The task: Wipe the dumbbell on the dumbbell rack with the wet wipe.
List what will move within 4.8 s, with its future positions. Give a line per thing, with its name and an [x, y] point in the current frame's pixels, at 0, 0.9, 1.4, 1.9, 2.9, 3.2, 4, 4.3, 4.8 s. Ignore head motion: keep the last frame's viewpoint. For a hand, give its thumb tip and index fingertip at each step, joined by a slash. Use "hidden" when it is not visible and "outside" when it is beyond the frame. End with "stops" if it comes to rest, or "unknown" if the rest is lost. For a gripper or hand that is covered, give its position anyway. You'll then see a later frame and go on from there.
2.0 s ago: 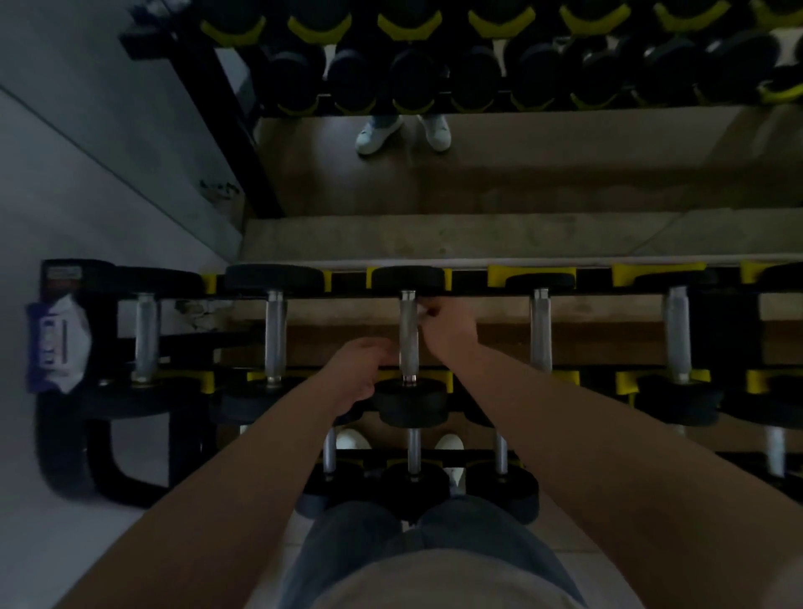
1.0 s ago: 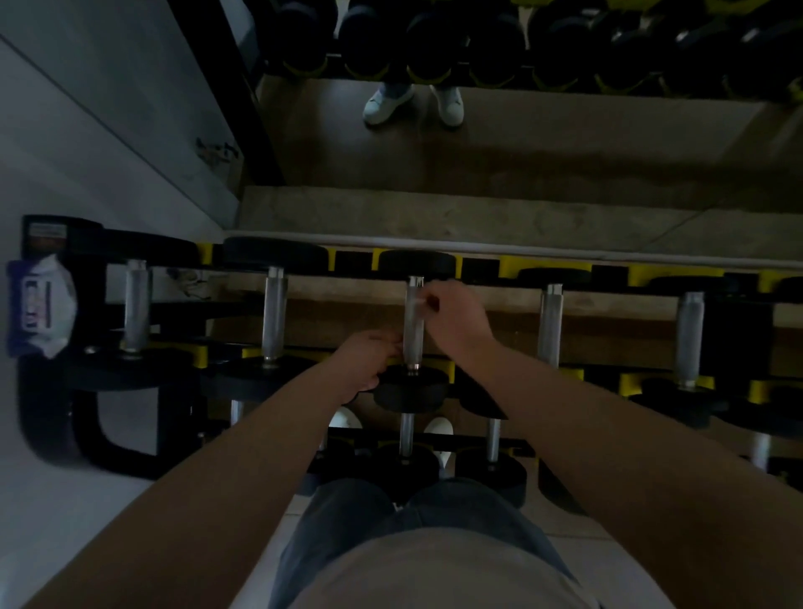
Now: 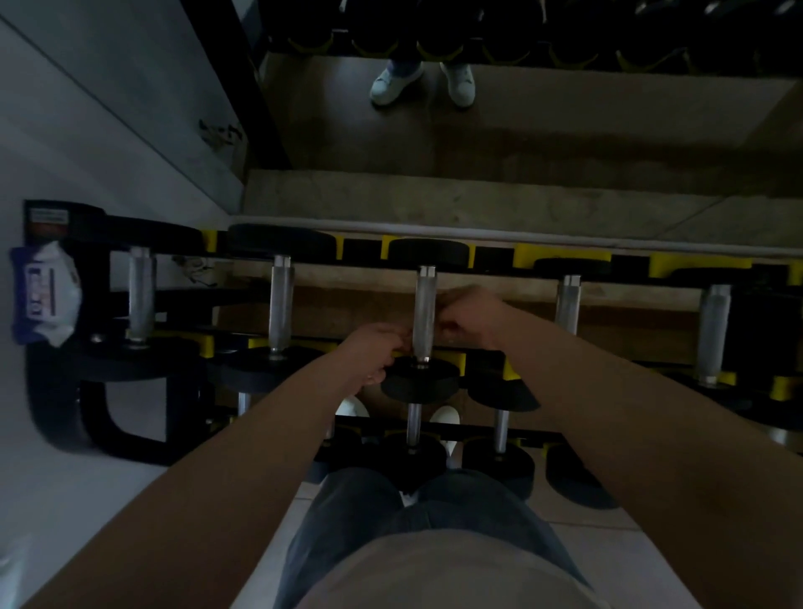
small white wet wipe: [437, 309] [428, 295] [415, 298] [412, 316] [412, 312] [412, 315] [412, 293] [415, 297] [421, 303]
left hand: [396, 342]/[410, 332] [415, 317]/[420, 311] [400, 333]/[407, 337] [388, 336]/[396, 340] [413, 315]/[410, 338] [414, 314]/[411, 326] [408, 302]/[421, 305] [404, 318]/[418, 321] [405, 334]/[415, 342]
right hand: [441, 321]/[430, 318] [432, 295]/[423, 287] [427, 316]/[418, 302] [427, 325]/[423, 318] [449, 316]/[436, 315] [447, 319]/[436, 319] [472, 326]/[460, 326] [476, 335]/[468, 335] [481, 340]/[470, 339]

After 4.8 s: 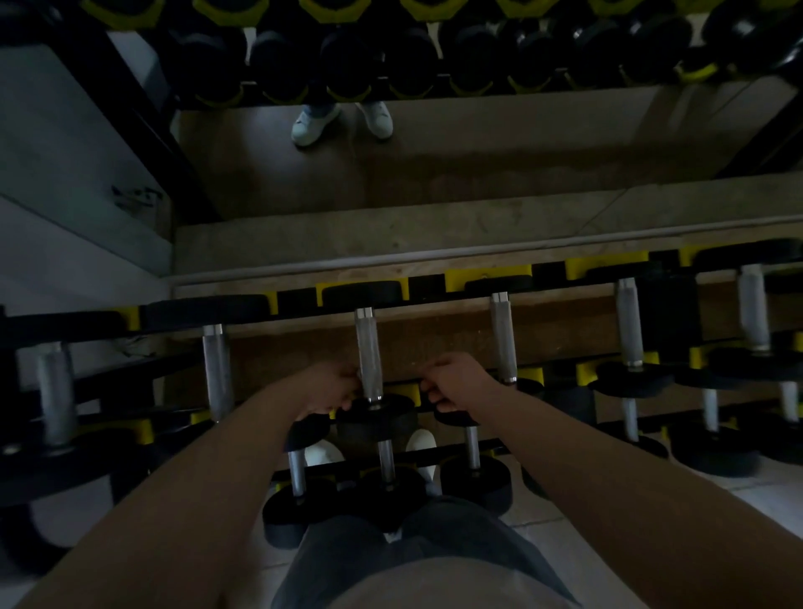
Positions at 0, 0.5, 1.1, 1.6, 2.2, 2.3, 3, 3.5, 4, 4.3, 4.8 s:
small white wet wipe: [363, 345] [370, 352] [387, 375] [384, 376] [383, 378] [381, 351] [366, 346] [384, 379] [492, 364] [531, 327] [507, 372]
left hand: [354, 378]/[365, 383] [369, 359]/[370, 358] [361, 393]/[368, 388] [358, 391]/[368, 385] [361, 389]/[366, 383] [359, 389]/[364, 385] [338, 401]/[352, 392] [384, 382]/[388, 376] [510, 365]/[497, 363] [511, 370]/[511, 360] [479, 375]/[492, 359]
right hand: [427, 369]/[418, 370] [366, 361]/[365, 347] [394, 386]/[394, 394] [389, 386]/[379, 387] [379, 373]/[389, 388] [380, 347]/[382, 351] [369, 345]/[364, 340] [382, 368]/[390, 368] [492, 360]/[492, 357] [534, 326]/[529, 325] [517, 371]/[510, 372]

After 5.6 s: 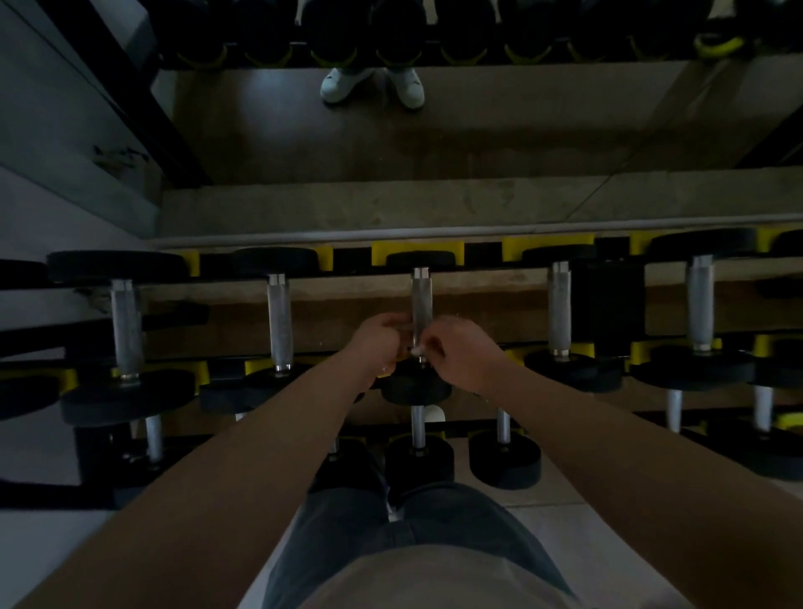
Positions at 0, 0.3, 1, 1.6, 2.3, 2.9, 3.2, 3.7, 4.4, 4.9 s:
small white wet wipe: [418, 350] [417, 275] [433, 284] [433, 336] [435, 335] [433, 330] [434, 316] [434, 302] hidden hidden
left hand: [407, 338]/[412, 320] [398, 334]/[411, 322] [408, 342]/[410, 320] [402, 344]/[410, 319] [403, 342]/[410, 323] [406, 327]/[415, 309] [405, 327]/[419, 315] [412, 328]/[419, 321] [433, 339]/[419, 337] [427, 341]/[418, 342]
right hand: [425, 345]/[422, 347] [426, 279]/[422, 279] [444, 281]/[439, 275] [432, 334]/[429, 347] [442, 342]/[438, 352] [437, 337]/[437, 347] [431, 322]/[425, 332] [435, 304]/[422, 303] [434, 323]/[424, 323] [433, 342]/[426, 343]

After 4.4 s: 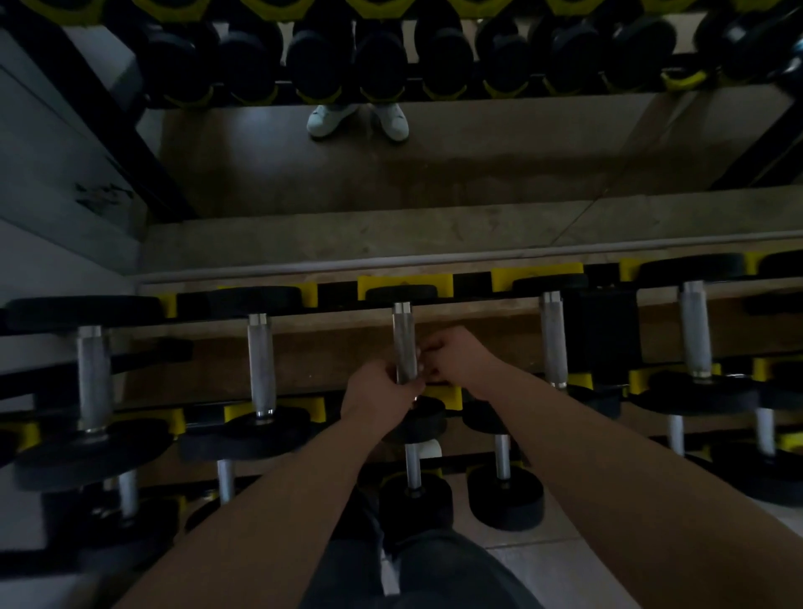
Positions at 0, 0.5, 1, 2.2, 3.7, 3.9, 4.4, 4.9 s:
small white wet wipe: hidden hidden hidden [415, 388] [397, 323] [399, 381] stops
left hand: [424, 377]/[409, 375] [417, 379]/[408, 381] [417, 382]/[406, 378] [416, 389]/[411, 396] [398, 328]/[402, 321] [402, 384]/[407, 392] [399, 386]/[398, 398] [403, 382]/[404, 389]
right hand: [424, 359]/[414, 359] [424, 380]/[417, 380] [420, 377]/[416, 383] [426, 358]/[422, 350] [407, 377]/[408, 370] [406, 375]/[411, 362] [404, 384]/[415, 355] [407, 385]/[417, 354]

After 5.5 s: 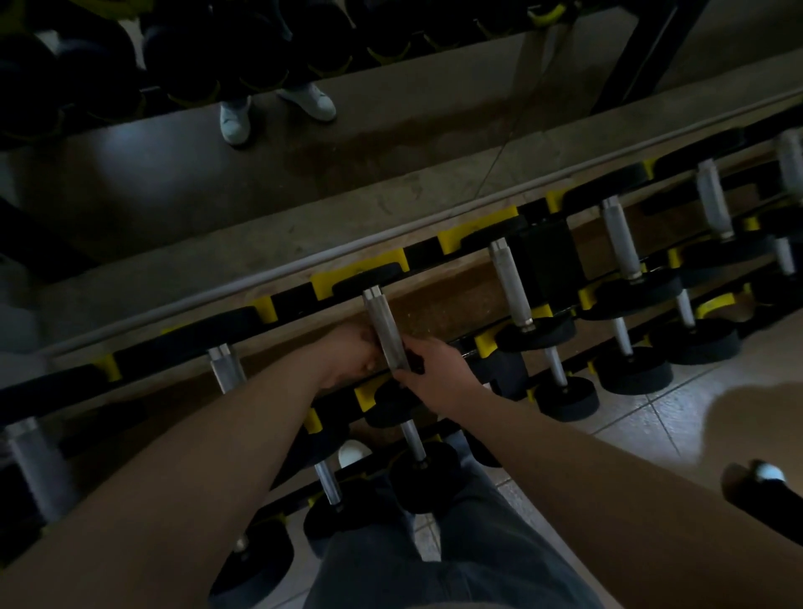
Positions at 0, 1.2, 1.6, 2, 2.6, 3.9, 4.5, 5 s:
small white wet wipe: hidden [395, 340] [383, 304] [400, 376] [520, 292] [519, 266] [520, 261] [512, 256]
left hand: [369, 354]/[375, 356] [393, 333]/[396, 338] [394, 356]/[390, 348] [376, 353]/[386, 341] [513, 283]/[513, 291] [506, 299]/[508, 295] [515, 292]/[506, 288] [528, 291]/[510, 286]
right hand: [396, 366]/[393, 334] [393, 349]/[385, 324] [391, 316]/[379, 306] [407, 371]/[401, 372] [520, 301]/[512, 286] [529, 264]/[516, 265] [527, 263]/[518, 271] [517, 255]/[506, 257]

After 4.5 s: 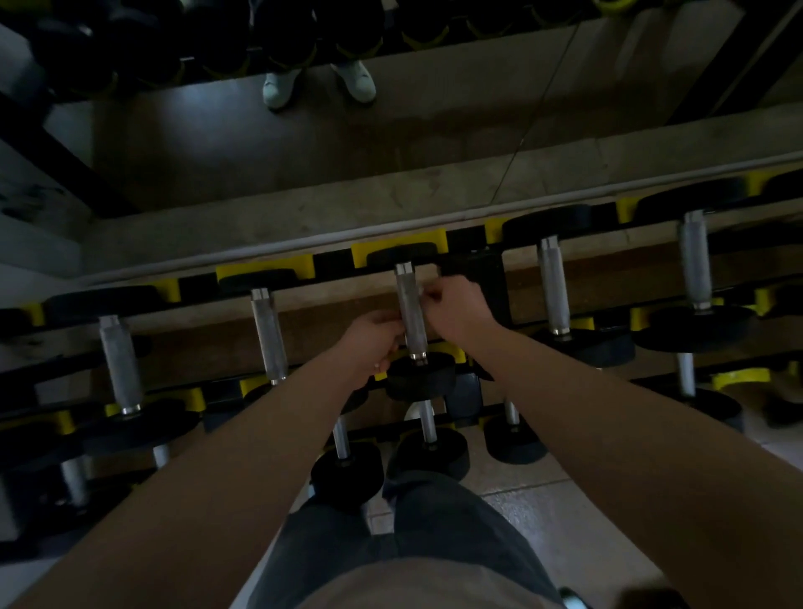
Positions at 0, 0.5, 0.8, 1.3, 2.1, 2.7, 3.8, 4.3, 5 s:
small white wet wipe: [422, 290] [420, 283] [427, 321] [417, 343] [422, 294] [426, 327] [406, 343] [410, 341] [416, 351]
left hand: [404, 322]/[406, 315] [411, 324]/[406, 314] [415, 327]/[410, 317] [414, 331]/[409, 320] [407, 318]/[398, 305] [406, 318]/[401, 312] [406, 339]/[402, 349] [410, 334]/[407, 334] [417, 342]/[414, 342]
right hand: [426, 294]/[421, 300] [423, 283]/[416, 282] [428, 326]/[429, 332] [422, 342]/[420, 344] [426, 297]/[411, 300] [436, 340]/[442, 348] [414, 335]/[418, 295] [415, 335]/[420, 304] [420, 366]/[409, 361]

